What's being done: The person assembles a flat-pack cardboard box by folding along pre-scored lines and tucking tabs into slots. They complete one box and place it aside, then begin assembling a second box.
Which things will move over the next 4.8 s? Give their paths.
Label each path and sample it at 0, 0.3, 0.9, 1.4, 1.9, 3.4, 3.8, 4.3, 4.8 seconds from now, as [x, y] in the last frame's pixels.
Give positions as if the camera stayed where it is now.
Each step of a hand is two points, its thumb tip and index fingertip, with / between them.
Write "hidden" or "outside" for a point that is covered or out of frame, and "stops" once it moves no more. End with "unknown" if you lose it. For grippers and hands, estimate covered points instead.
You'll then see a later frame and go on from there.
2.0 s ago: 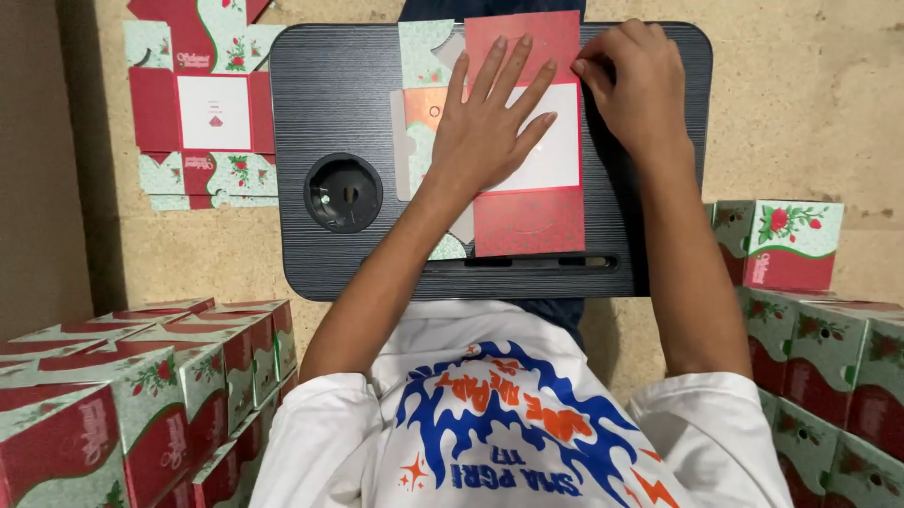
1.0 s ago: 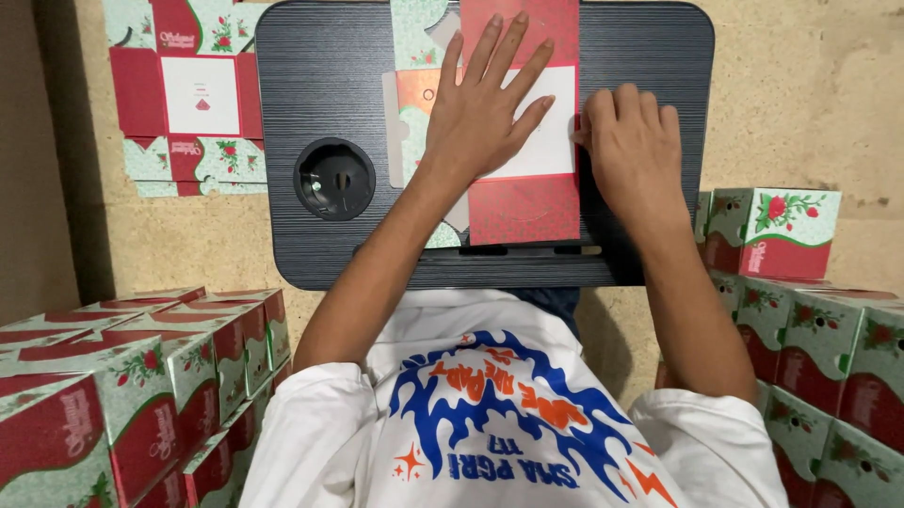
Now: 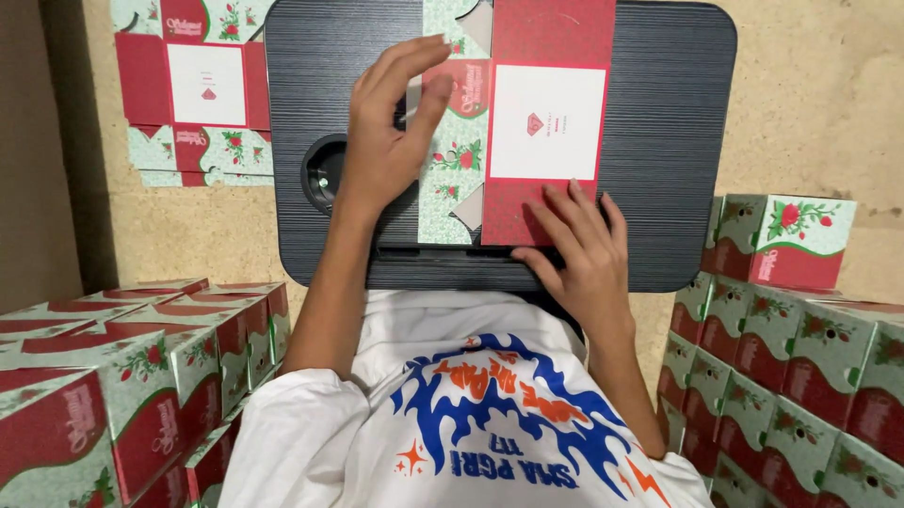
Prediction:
red and green floral cardboard box blank: [511, 120] [514, 120] [618, 133] [469, 132] [463, 130] [462, 130] [462, 131] [465, 132] [476, 138]
left hand: [444, 83]/[450, 54] [461, 188]/[424, 128] [474, 198]/[453, 144] [498, 252]/[493, 233] [569, 172]/[572, 132] [561, 100]/[575, 56] [561, 101]/[574, 57] [470, 109]/[429, 35] [435, 222]/[375, 169]
right hand: [515, 247]/[532, 203] [507, 244]/[554, 187] [650, 270]/[659, 225] [491, 267]/[484, 209] [479, 251]/[477, 216] [590, 145]/[603, 136] [590, 170]/[600, 179] [695, 211]/[680, 222] [691, 232]/[672, 239]

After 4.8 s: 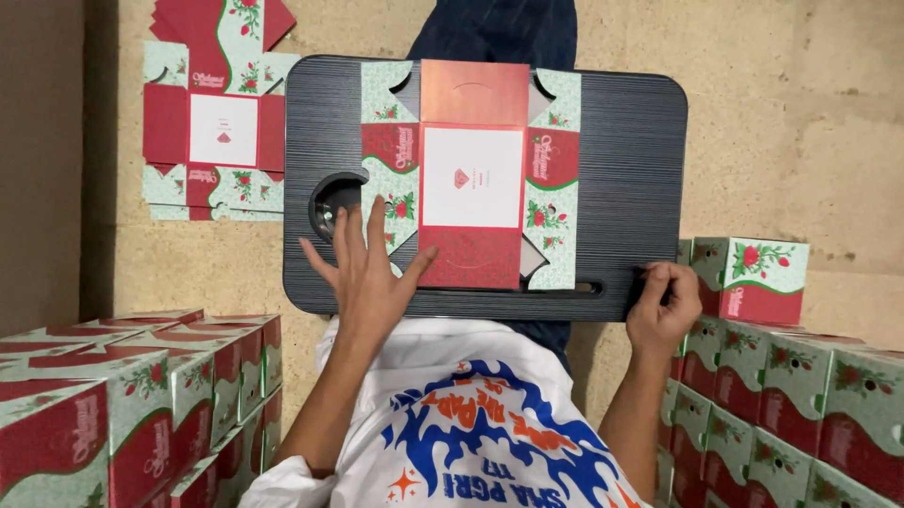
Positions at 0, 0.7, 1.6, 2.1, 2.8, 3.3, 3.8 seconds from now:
red and green floral cardboard box blank: [470, 176] [423, 168] [462, 166] [460, 168] stops
left hand: [432, 251]/[379, 201] [434, 444]/[411, 216] [549, 198]/[547, 151] [552, 152]/[577, 128] [562, 165]/[580, 132] [570, 159]/[576, 126] [575, 176]/[583, 153]
right hand: [665, 263]/[649, 271] [634, 268]/[635, 288] [619, 133]/[648, 97] [637, 163]/[610, 150] [585, 171]/[586, 132] [584, 171]/[586, 130] [640, 262]/[642, 232]

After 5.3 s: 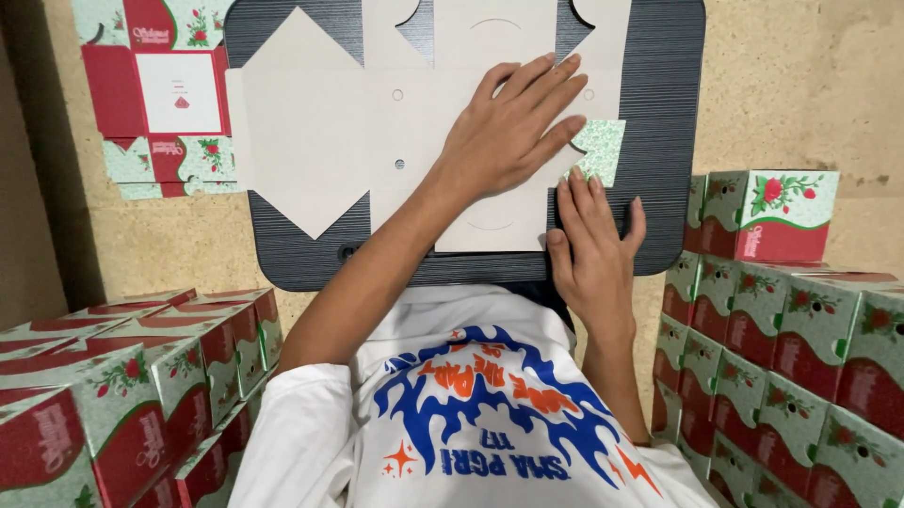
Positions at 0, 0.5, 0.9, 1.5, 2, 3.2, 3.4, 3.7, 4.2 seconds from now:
red and green floral cardboard box blank: [431, 128] [431, 129] [432, 132] [444, 138] [453, 129] [476, 139] stops
left hand: [579, 124]/[583, 77] [583, 150]/[586, 92] [563, 148]/[568, 105] [491, 244]/[499, 193] [513, 250]/[508, 186] [524, 122]/[512, 120] stops
right hand: [556, 226]/[560, 182] [544, 224]/[557, 183] [556, 228]/[560, 184] [663, 220]/[624, 223] [620, 204]/[616, 178] [504, 217]/[492, 191] [514, 209]/[500, 187] [543, 198]/[527, 184] [618, 179]/[600, 189]

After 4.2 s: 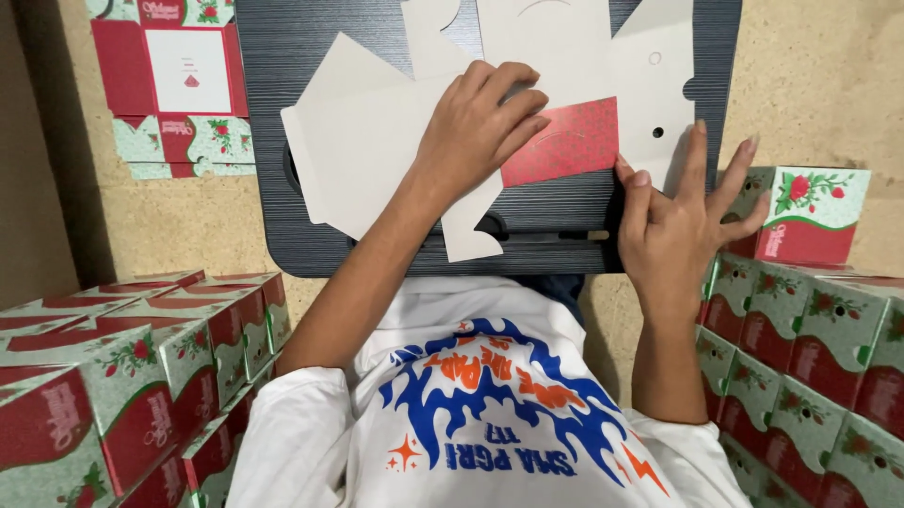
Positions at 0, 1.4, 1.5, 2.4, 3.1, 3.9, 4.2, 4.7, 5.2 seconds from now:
red and green floral cardboard box blank: [493, 126] [491, 124] [494, 125] [494, 126] [494, 123] [493, 123] [494, 124] [502, 109] [521, 74]
left hand: [546, 111]/[530, 106] [495, 72]/[489, 82] [483, 60]/[482, 63] [498, 91]/[489, 74] [496, 90]/[492, 77] [517, 118]/[518, 66] [521, 134]/[523, 91] [509, 249]/[513, 200] [502, 88]/[480, 74]
right hand: [642, 171]/[620, 182] outside/[626, 49] [652, 43]/[641, 100] [528, 76]/[526, 73] [640, 58]/[604, 47] [660, 161]/[668, 115] [604, 211]/[637, 161] [605, 188]/[645, 139] [639, 132]/[700, 87]

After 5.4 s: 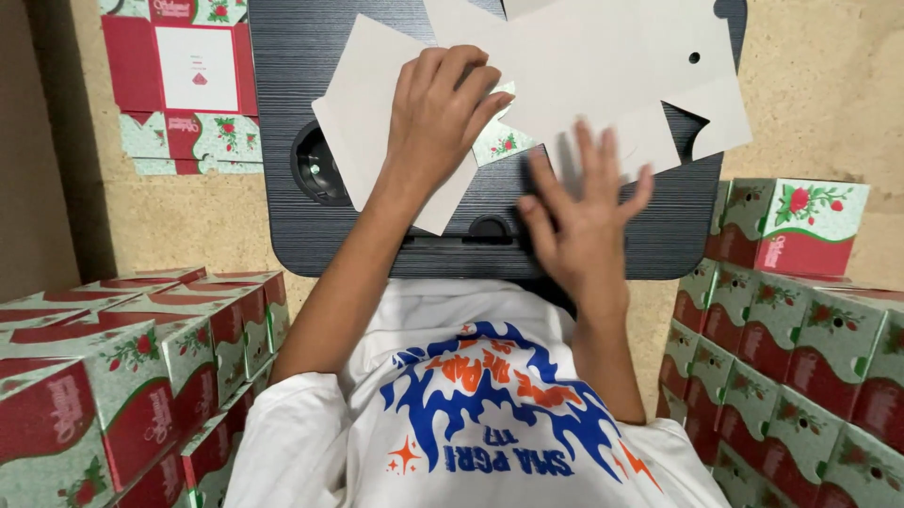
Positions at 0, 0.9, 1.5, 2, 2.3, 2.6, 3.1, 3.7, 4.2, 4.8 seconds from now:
red and green floral cardboard box blank: [530, 82] [530, 81] [528, 81] [528, 85] [525, 95] [525, 96] [530, 102] stops
left hand: [507, 95]/[489, 84] [507, 96]/[491, 83] [509, 98]/[492, 82] [518, 132]/[509, 88] [521, 191]/[506, 130] [522, 153]/[495, 129] [457, 70]/[454, 55] [452, 81]/[451, 44] [454, 77]/[459, 51] [452, 81]/[459, 49]
right hand: [526, 192]/[542, 143] [515, 174]/[495, 165] [553, 163]/[534, 145] [598, 150]/[566, 132] [531, 4]/outside outside/[515, 0] [488, 72]/[470, 61] [470, 82]/[454, 61] [506, 68]/[486, 49] [543, 46]/[530, 41]

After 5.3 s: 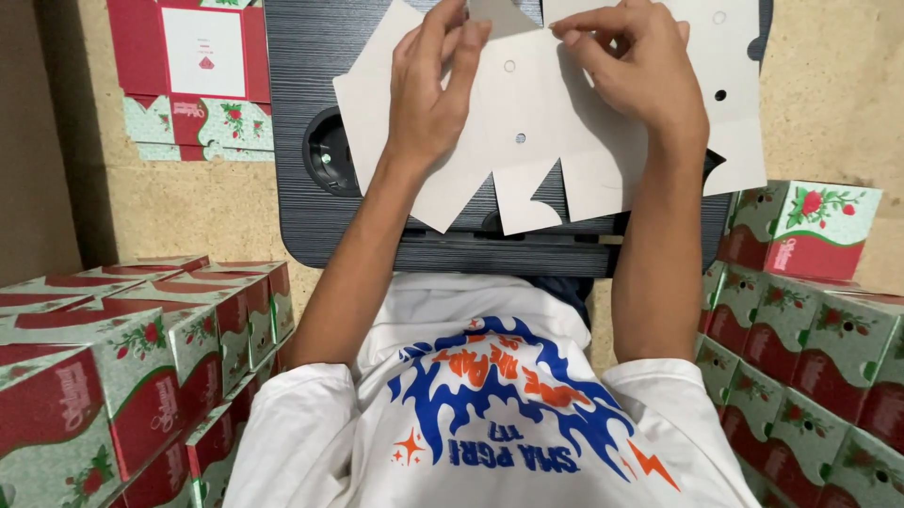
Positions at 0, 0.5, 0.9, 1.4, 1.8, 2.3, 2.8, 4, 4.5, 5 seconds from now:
red and green floral cardboard box blank: [552, 96] [596, 56] [624, 54] [625, 57] [627, 48] [622, 48] [623, 49] [620, 48] [626, 55] [646, 47]
left hand: [474, 32]/[478, 5] [513, 177]/[499, 96] [533, 188]/[501, 158] [507, 103]/[512, 97] [506, 99]/[509, 87] [503, 98]/[506, 91] [508, 105]/[507, 97] [509, 103]/[507, 96] [527, 173]/[511, 120] [509, 108]/[477, 120]
right hand: [574, 36]/[556, 39] [599, 32]/outside [630, 31]/outside [635, 38]/outside [464, 220]/[456, 187] [467, 206]/[453, 177] [465, 190]/[458, 170] [568, 134]/[567, 156] [535, 3]/outside [501, 10]/[499, 32]

